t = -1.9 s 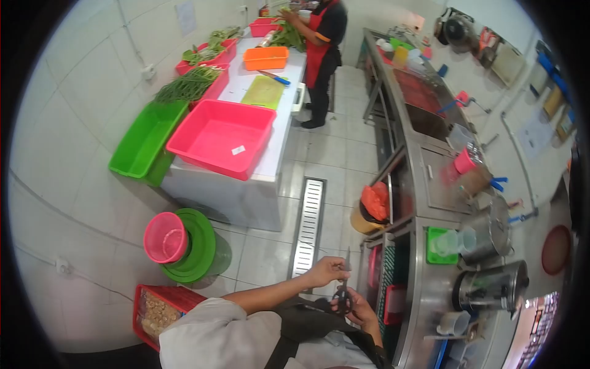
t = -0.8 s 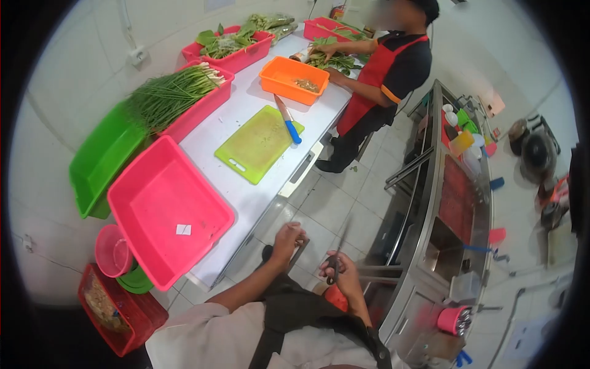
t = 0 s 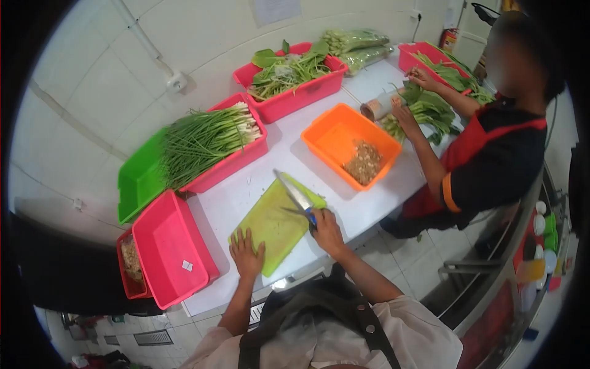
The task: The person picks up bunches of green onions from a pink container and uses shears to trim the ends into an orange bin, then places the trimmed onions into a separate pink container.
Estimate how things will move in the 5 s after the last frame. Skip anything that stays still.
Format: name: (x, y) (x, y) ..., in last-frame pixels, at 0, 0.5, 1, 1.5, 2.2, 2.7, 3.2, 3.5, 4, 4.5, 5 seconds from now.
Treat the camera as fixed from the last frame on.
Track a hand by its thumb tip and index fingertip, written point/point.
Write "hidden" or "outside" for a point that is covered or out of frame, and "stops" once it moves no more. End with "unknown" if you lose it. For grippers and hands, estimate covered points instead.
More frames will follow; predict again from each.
black-handled shears: (305, 213) (311, 198) (298, 218) (278, 237) (317, 252) (341, 247) (347, 238) (346, 226) (300, 189) (271, 161) (292, 181)
green cutting board: (277, 222) (275, 196) (270, 197) (267, 200) (306, 208) (332, 202) (339, 198) (346, 183) (299, 155) (247, 141) (233, 143)
blue-handled knife: (298, 198) (302, 183) (281, 188) (247, 132) stops
pink tub of green onions: (215, 145) (215, 145) (215, 145) (216, 144) (212, 151) (225, 180) (225, 191) (238, 211) (247, 233) (247, 237) (246, 239)
left hand: (263, 245)/(247, 230) (304, 221)/(281, 210) (250, 224)/(252, 217) (233, 153)/(234, 156) (219, 174)/(208, 179) (216, 207)/(197, 200) (260, 215)/(256, 204) (272, 259)/(271, 248) (284, 293)/(284, 281) stops
right hand: (315, 228)/(313, 210) (325, 213)/(320, 193) (310, 225)/(300, 210) (292, 244)/(282, 230) (333, 254)/(326, 245) (355, 249)/(349, 239) (360, 240)/(355, 231) (358, 229)/(351, 218) (313, 192)/(304, 181) (276, 159)/(270, 154) (304, 186)/(301, 173)

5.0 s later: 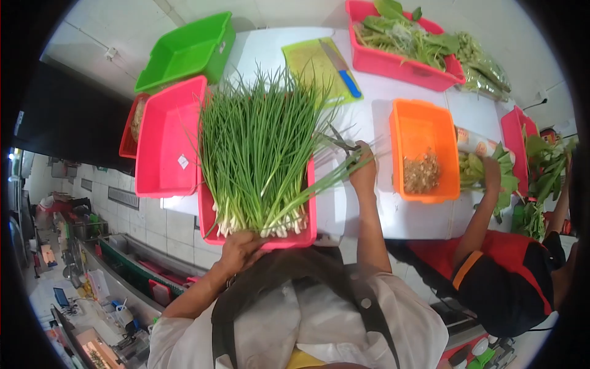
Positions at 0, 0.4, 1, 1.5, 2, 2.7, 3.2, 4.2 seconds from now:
black-handled shears: (343, 143) (355, 211) (353, 191) (357, 208) (327, 163) (294, 179) (336, 192) (442, 212)
pink tub of green onions: (258, 171) (269, 169) (290, 172) stops
bunch of green onions: hidden hidden hidden (269, 200) (250, 203) (214, 168) (239, 148) (441, 141)
left hand: (265, 252)/(266, 239) (272, 259)/(273, 247) (274, 237)/(265, 226) (277, 222)/(268, 209) (256, 217)/(259, 209) (215, 174)/(237, 173) (282, 183)/(295, 172) (463, 177)/(459, 164)
right hand: (351, 157)/(357, 143) (345, 205)/(353, 196) (325, 191)/(354, 170) (334, 218)/(352, 206) (309, 193)/(329, 176) (246, 203)/(273, 173) (295, 200)/(323, 177) (429, 219)/(432, 195)

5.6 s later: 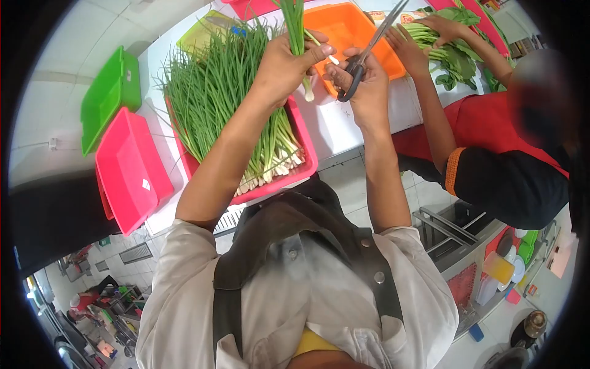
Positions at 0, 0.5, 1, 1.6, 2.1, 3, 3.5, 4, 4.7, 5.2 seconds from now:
black-handled shears: (365, 55) (289, 75) (225, 129) (203, 131) (313, 115) (295, 82) (352, 74) (380, 103) (396, 100) (396, 99)
pink tub of green onions: (235, 120) (235, 120) (235, 120) (235, 120) (234, 124) (219, 100) stops
orange bin: (348, 46) (348, 46) (348, 46) (348, 46) (348, 46) (348, 46) (349, 49) (355, 69) stops
bunch of green onions: (296, 32) (211, 62) (158, 107) (169, 126) hidden hidden hidden hidden hidden hidden
thin green onion stalk: hidden hidden hidden hidden (305, 125) (271, 113) (284, 90) (304, 83) (318, 87) (315, 89)
left hand: (332, 50)/(323, 43) (216, 54)/(239, 48) (162, 122)/(178, 112) (186, 161)/(187, 141) (196, 165)/(177, 138) (210, 124)/(181, 98) (299, 77)/(305, 75) (323, 73)/(329, 78) (339, 76)/(340, 92) (336, 77)/(335, 93)
right hand: (330, 68)/(344, 54) (261, 100)/(272, 78) (205, 153)/(215, 130) (182, 151)/(195, 130) (284, 129)/(294, 115) (279, 106)/(280, 89) (360, 83)/(361, 70) (378, 124)/(368, 103) (393, 118)/(386, 103) (394, 116)/(385, 104)

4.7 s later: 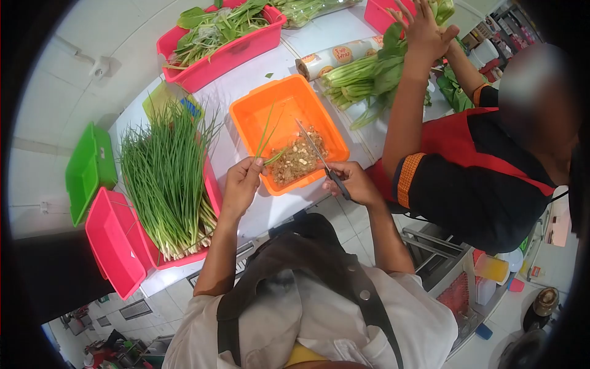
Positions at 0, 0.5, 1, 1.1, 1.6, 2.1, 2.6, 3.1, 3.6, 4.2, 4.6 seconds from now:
black-handled shears: (325, 164) (325, 163) (329, 159) (329, 156) (330, 148) (305, 147) (303, 151) (299, 167) (322, 170) (331, 165) (332, 162)
thin green onion stalk: (260, 155) (258, 158) (256, 161) (256, 162) (200, 205) (125, 242) stops
small green onion sprig: hidden hidden hidden hidden hidden (137, 235) (120, 229) (204, 170) (249, 160) (242, 171) (238, 175)
left hand: (260, 160)/(265, 174) (256, 162)/(261, 176) (255, 168)/(260, 177) (255, 170)/(260, 178) (178, 212)/(186, 211) (135, 226)/(134, 225) (124, 230)/(125, 227) (205, 186)/(209, 180) (247, 174)/(251, 171) (241, 182)/(243, 179) (236, 187)/(236, 183)
right hand: (321, 187)/(317, 168) (323, 185)/(316, 170) (322, 177)/(318, 164) (323, 176)/(319, 164) (321, 165)/(320, 156) (297, 164)/(298, 154) (295, 171)/(295, 161) (299, 193)/(292, 170) (316, 191)/(311, 167) (323, 180)/(320, 161) (324, 177)/(324, 164)

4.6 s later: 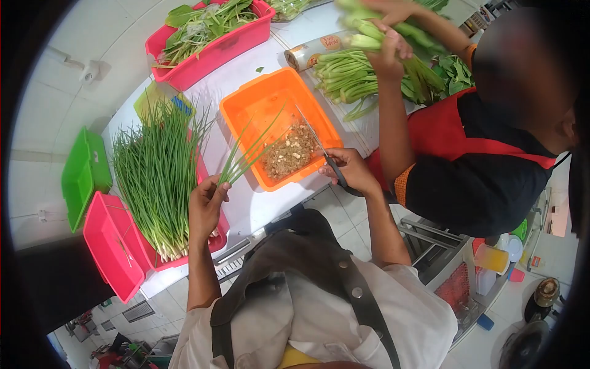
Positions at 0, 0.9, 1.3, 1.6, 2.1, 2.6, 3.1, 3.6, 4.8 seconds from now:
black-handled shears: (325, 155) (316, 167) (318, 162) (311, 167) (311, 166) (310, 168) (309, 171) (322, 165) (311, 177)
small green onion sprig: (230, 173) (233, 172) (235, 169) (236, 169) (239, 166) (246, 165) (247, 164) (234, 152) (261, 161)
left hand: (227, 185)/(228, 180) (229, 186)/(229, 182) (227, 183)/(225, 178) (226, 182)/(225, 173) (226, 179)/(225, 170) (226, 179)/(227, 169) (233, 174)/(231, 165) (226, 163)/(231, 163) (248, 169)/(254, 170)
right hand: (318, 171)/(317, 157) (315, 185)/(310, 170) (319, 185)/(313, 168) (312, 189)/(307, 174) (311, 189)/(308, 175) (312, 190)/(308, 177) (311, 194)/(305, 179) (323, 190)/(316, 174) (310, 197)/(304, 179)

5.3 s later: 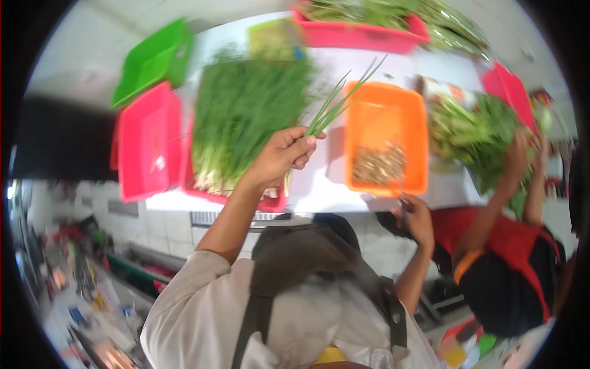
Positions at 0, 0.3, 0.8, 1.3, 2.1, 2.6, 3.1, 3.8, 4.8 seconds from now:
black-handled shears: (403, 205) (399, 186) (393, 186) (391, 189) (393, 194) (389, 198) (398, 195) (408, 201) (417, 194)
small green onion sprig: (320, 122) (139, 131) (148, 154) stops
long-leaved green onion sprig: hidden hidden hidden (200, 151) (149, 122) (317, 110) (385, 132) (381, 135) (360, 147)
left hand: (309, 138)/(316, 137) (139, 133)/(146, 129) (187, 141)/(181, 131) (205, 156)/(194, 143) (155, 134)/(156, 137) (312, 129)/(316, 135) (377, 150)/(376, 153) (373, 153)/(371, 149) (345, 161)/(343, 155)
right hand: (392, 209)/(396, 199) (391, 199)/(395, 187) (383, 199)/(388, 187) (380, 200)/(385, 187) (381, 202)/(385, 188) (375, 212)/(380, 189) (383, 212)/(388, 196) (395, 211)/(400, 196) (405, 207)/(409, 191)

